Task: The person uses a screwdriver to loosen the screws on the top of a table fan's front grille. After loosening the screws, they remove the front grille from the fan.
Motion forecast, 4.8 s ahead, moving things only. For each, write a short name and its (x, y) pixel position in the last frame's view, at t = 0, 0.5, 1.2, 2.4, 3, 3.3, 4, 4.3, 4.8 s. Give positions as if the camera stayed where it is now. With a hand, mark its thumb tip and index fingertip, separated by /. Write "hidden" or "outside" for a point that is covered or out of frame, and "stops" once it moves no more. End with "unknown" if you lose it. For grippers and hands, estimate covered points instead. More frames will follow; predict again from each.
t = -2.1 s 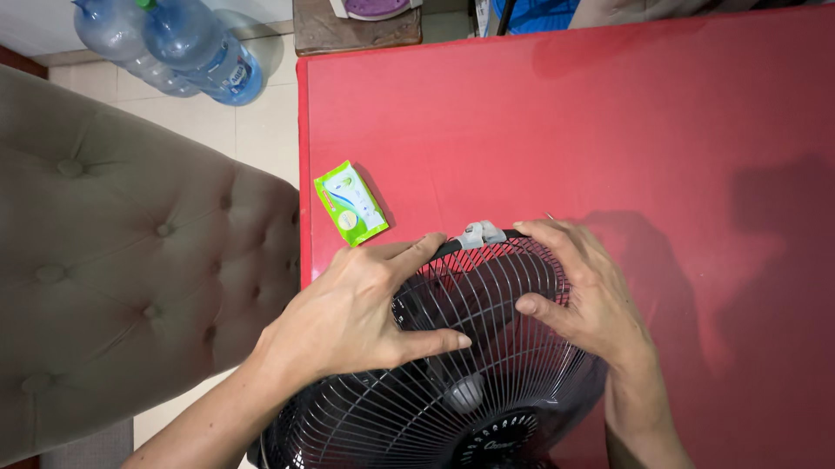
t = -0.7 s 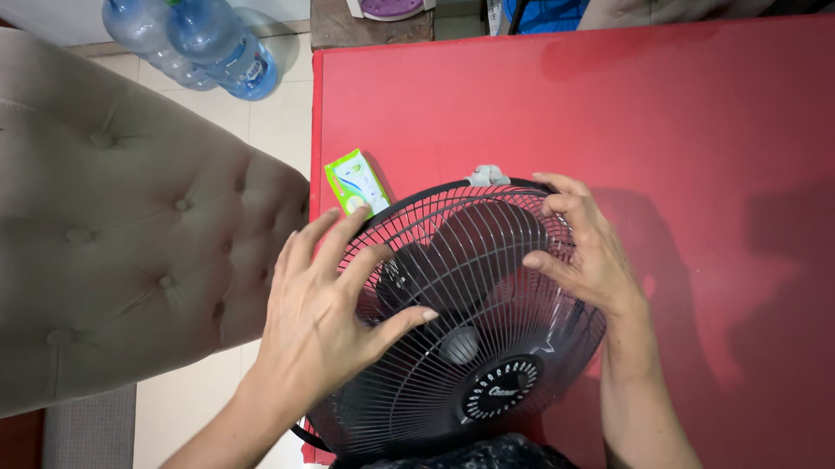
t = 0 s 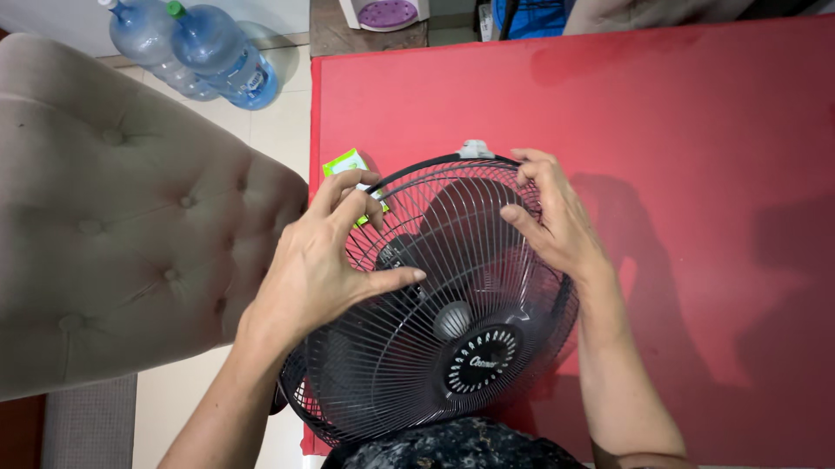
black table fan: (431, 297) (443, 301) (444, 289) (446, 290) (427, 285) (434, 276) (447, 280) stops
round black wire front grille: (450, 320) (460, 321) (461, 311) (461, 311) (449, 311) (456, 300) (476, 295) (475, 291) (480, 288)
left hand: (415, 281)/(368, 229) (416, 267)/(374, 223) (409, 249)/(368, 210) (415, 246)/(379, 171) (338, 298)/(291, 215) (352, 387)/(270, 321) (379, 350)/(301, 306) (379, 338)/(299, 298) (395, 334)/(312, 287)
right hand: (504, 206)/(524, 181) (521, 202)/(531, 170) (560, 245)/(587, 220) (564, 232)/(581, 223) (570, 233)/(572, 220) (573, 226)/(576, 215) (578, 189)/(579, 188) stops

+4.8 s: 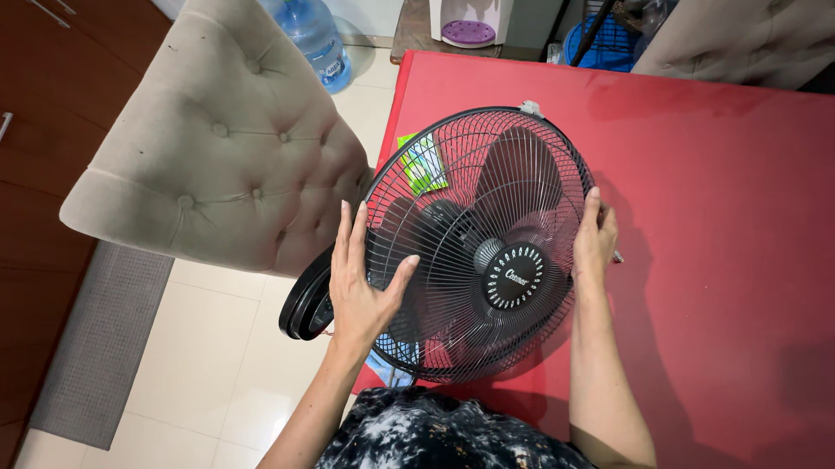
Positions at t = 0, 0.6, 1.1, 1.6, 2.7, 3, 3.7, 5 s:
left hand: (416, 260)/(361, 203) (414, 255)/(360, 204) (437, 267)/(347, 198) (437, 262)/(351, 199) (438, 258)/(363, 197) (432, 255)/(359, 199) (430, 263)/(357, 206) (350, 215)/(356, 201)
right hand: (597, 192)/(590, 202) (594, 187)/(589, 197) (580, 190)/(577, 188) (572, 213)/(578, 196) (599, 218)/(596, 204) (594, 209)/(600, 193) (585, 209)/(591, 195) (583, 206)/(588, 195)

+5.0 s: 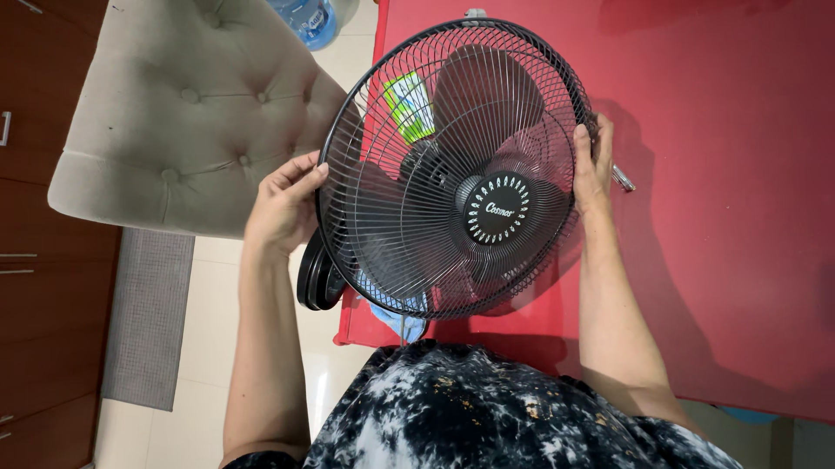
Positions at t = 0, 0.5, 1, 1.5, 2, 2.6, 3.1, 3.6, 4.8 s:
round black wire front grille: (470, 182) (472, 186) (471, 196) (469, 198) (464, 206) (469, 195) (467, 193) (462, 206) (461, 193)
left hand: (320, 169)/(326, 154) (321, 170)/(321, 160) (328, 166)/(323, 157) (322, 161)/(321, 154) (358, 167)/(313, 166) (368, 137)/(339, 86) (375, 114)/(338, 89) (372, 132)/(340, 95) (423, 127)/(417, 36)
right hand: (581, 128)/(589, 115) (579, 128)/(589, 113) (575, 132)/(588, 111) (576, 132)/(583, 117) (566, 135)/(573, 120) (578, 127)/(578, 122) (575, 125)/(574, 126) (578, 140)/(578, 122) (577, 140)/(578, 131)

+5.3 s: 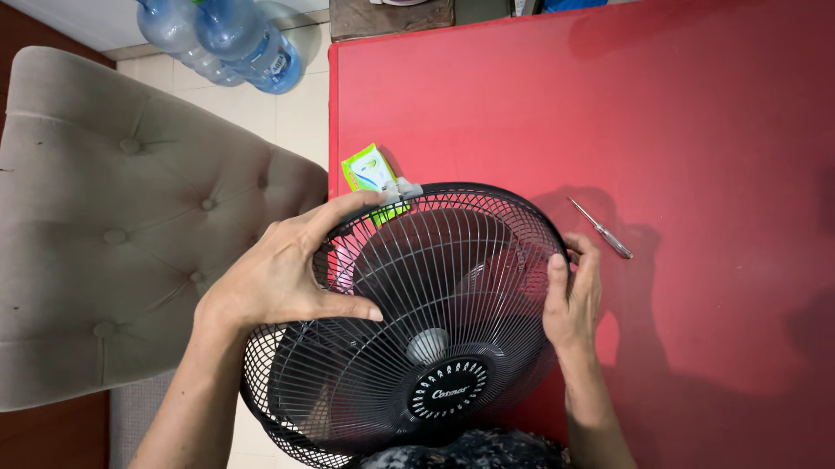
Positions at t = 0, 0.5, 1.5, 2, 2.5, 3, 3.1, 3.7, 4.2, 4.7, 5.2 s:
round black wire front grille: (423, 347) (423, 346) (431, 356) (431, 352) (426, 351) (433, 349) (432, 352) (426, 352) (422, 354) (402, 342) (426, 341)
left hand: (378, 320)/(376, 194) (379, 310)/(367, 224) (391, 321)/(397, 176) (392, 310)/(392, 180) (394, 298)/(388, 177) (398, 282)/(382, 166) (399, 283)/(383, 168) (394, 293)/(366, 171) (385, 317)/(368, 193) (379, 310)/(379, 189) (384, 315)/(381, 186)
right hand: (557, 257)/(571, 237) (471, 292)/(489, 256) (442, 297)/(462, 207) (445, 279)/(456, 242) (462, 378)/(484, 331) (461, 398)/(476, 353) (460, 400)/(479, 353) (453, 396)/(472, 345) (446, 407)/(459, 351) (487, 359)/(494, 316) (549, 208)/(539, 194)

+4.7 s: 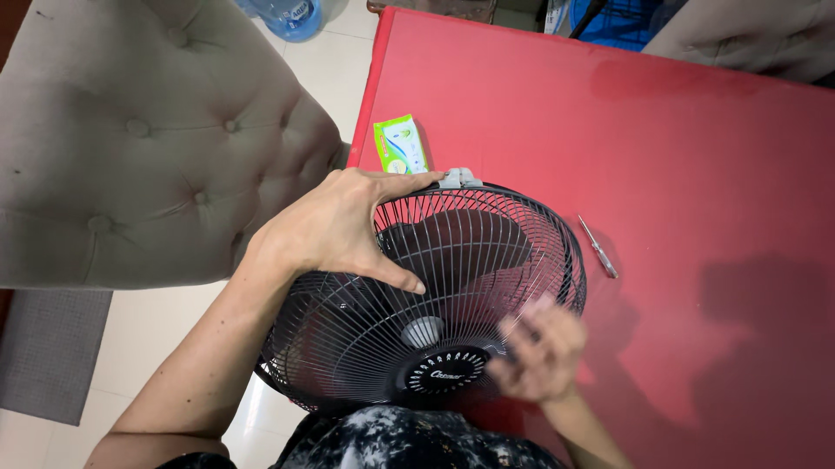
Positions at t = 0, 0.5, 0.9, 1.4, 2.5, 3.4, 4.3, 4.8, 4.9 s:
left hand: (411, 293)/(435, 172) (414, 298)/(440, 169) (429, 283)/(399, 151) (337, 397)/(254, 337) (340, 380)/(250, 350) (338, 377)/(241, 354) (330, 365)/(247, 344) (321, 362)/(247, 341) (322, 361)/(244, 342)
right hand: (486, 358)/(504, 320) (571, 232)/(562, 215) (570, 220)/(564, 209) (583, 214)/(575, 235) (567, 225)/(571, 197) (569, 226)/(577, 190) (570, 208)/(574, 179) (566, 209)/(564, 187) (567, 211)/(568, 190)

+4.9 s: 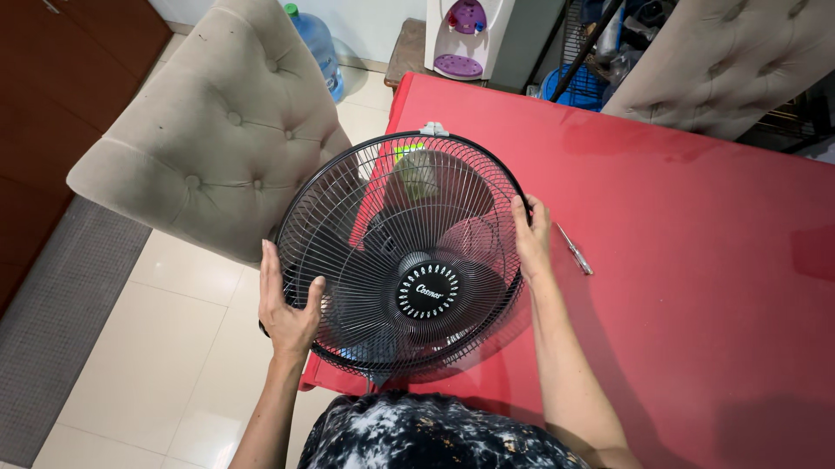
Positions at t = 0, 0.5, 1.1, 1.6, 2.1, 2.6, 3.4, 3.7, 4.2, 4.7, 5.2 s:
black table fan: (404, 251) (403, 252) (401, 253) (402, 256) (400, 252) (400, 255) (386, 269) (380, 268) (376, 264) stops
round black wire front grille: (412, 264) (409, 267) (410, 267) (411, 270) (410, 265) (410, 268) (402, 279) (394, 279) (386, 272) (380, 273) (378, 276)
left hand: (321, 277)/(268, 242) (320, 277)/(265, 244) (316, 276)/(261, 244) (323, 275)/(280, 239) (315, 266)/(265, 236) (317, 262)/(269, 234) (340, 232)/(262, 193) (320, 230)/(278, 207) (309, 221)/(266, 194) (250, 239)/(197, 225) (271, 334)/(246, 329)
right hand: (517, 201)/(520, 198) (525, 191)/(515, 199) (525, 185)/(526, 188) (525, 182)/(524, 175) (526, 174)/(514, 172) (519, 182)/(519, 185) (534, 243)/(528, 236) (525, 244)/(521, 238) (499, 245)/(510, 240) (469, 255)/(506, 239) (473, 255)/(498, 227)

